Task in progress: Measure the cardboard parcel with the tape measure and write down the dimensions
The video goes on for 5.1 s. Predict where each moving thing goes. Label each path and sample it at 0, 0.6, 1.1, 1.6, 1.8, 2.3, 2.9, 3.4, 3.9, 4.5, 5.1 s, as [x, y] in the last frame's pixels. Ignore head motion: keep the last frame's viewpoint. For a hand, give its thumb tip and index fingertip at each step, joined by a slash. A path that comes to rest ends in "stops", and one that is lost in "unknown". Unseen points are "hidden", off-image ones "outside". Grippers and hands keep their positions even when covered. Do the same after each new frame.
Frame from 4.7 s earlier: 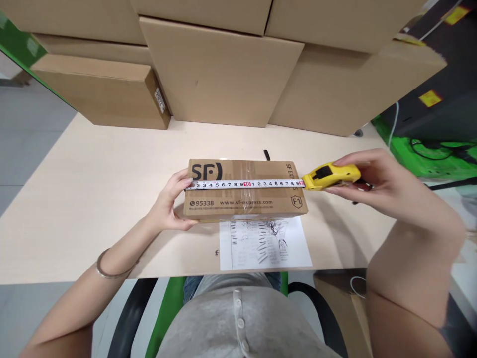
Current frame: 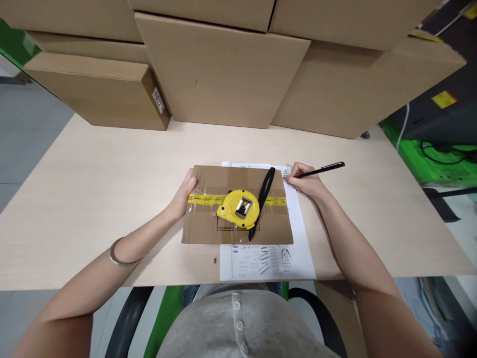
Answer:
yellow tape measure with black strap: [240, 208] [240, 208] [240, 208] [240, 208] [240, 208] [240, 215] [223, 192] [312, 195] [263, 185] [286, 235] [267, 155]
black pen: [316, 171] [315, 171] [315, 170] [282, 166] [268, 165] stops
right hand: [282, 178]/[295, 178] [283, 179]/[295, 178] [282, 179]/[295, 178] [274, 177]/[292, 187] [284, 166]/[294, 180] [223, 230]/[230, 199] [217, 207]/[207, 185] [302, 209]/[302, 195] [252, 201]/[256, 186] [278, 243]/[272, 242] [271, 167]/[258, 163]

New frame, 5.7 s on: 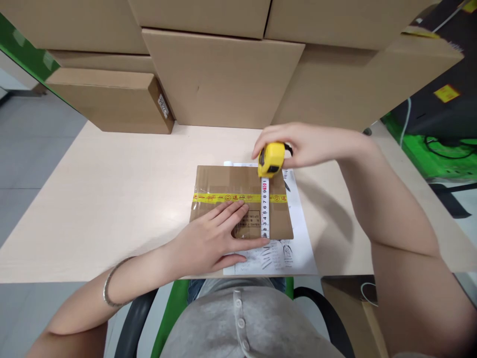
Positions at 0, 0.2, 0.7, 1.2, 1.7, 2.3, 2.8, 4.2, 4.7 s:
small cardboard parcel with yellow tape and SF logo: [241, 201] [241, 201] [238, 199] [242, 191] [244, 196] [245, 189] [246, 195] hidden [236, 202]
yellow tape measure with black strap: [271, 159] [273, 216] [306, 194] [335, 175] [215, 179] [331, 177] [226, 180] [243, 208] [243, 208]
black pen: [285, 183] [285, 183] [285, 183] [285, 183] [285, 183] [285, 183] hidden [282, 168] [320, 173]
left hand: [247, 258]/[268, 239] [246, 262]/[268, 247] [193, 174]/[211, 178] [201, 226]/[187, 174] [200, 227]/[187, 184] [200, 228]/[194, 186] [201, 229]/[168, 162] unknown
right hand: [270, 169]/[254, 164] [279, 222]/[260, 217] [299, 204]/[297, 198] [315, 196]/[329, 161] [217, 192]/[197, 172] [326, 193]/[326, 164] [230, 198]/[211, 173] [279, 175]/[290, 184] [282, 179]/[296, 178]

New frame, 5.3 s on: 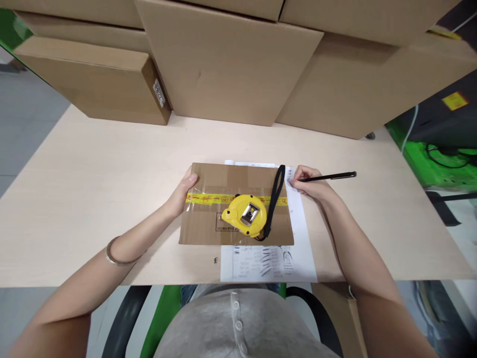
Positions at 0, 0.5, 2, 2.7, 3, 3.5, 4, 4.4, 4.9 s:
yellow tape measure with black strap: [246, 214] [246, 214] [246, 214] [246, 214] [246, 214] [234, 218] [213, 192] [319, 196] [268, 183]
black pen: [323, 178] [324, 177] [322, 175] [291, 167] [284, 172] stops
left hand: [202, 170]/[211, 167] [201, 169]/[211, 166] [200, 169]/[209, 166] [198, 170]/[211, 165] [189, 174]/[189, 149] [170, 175]/[204, 173] [188, 190]/[204, 176] [193, 191]/[204, 178] [190, 187]/[203, 172]
right hand: [287, 183]/[298, 182] [285, 183]/[298, 181] [285, 183]/[297, 182] [279, 178]/[298, 189] [289, 170]/[298, 181] [222, 234]/[229, 201] [210, 205]/[204, 181] [305, 207]/[307, 192] [256, 200]/[257, 184]

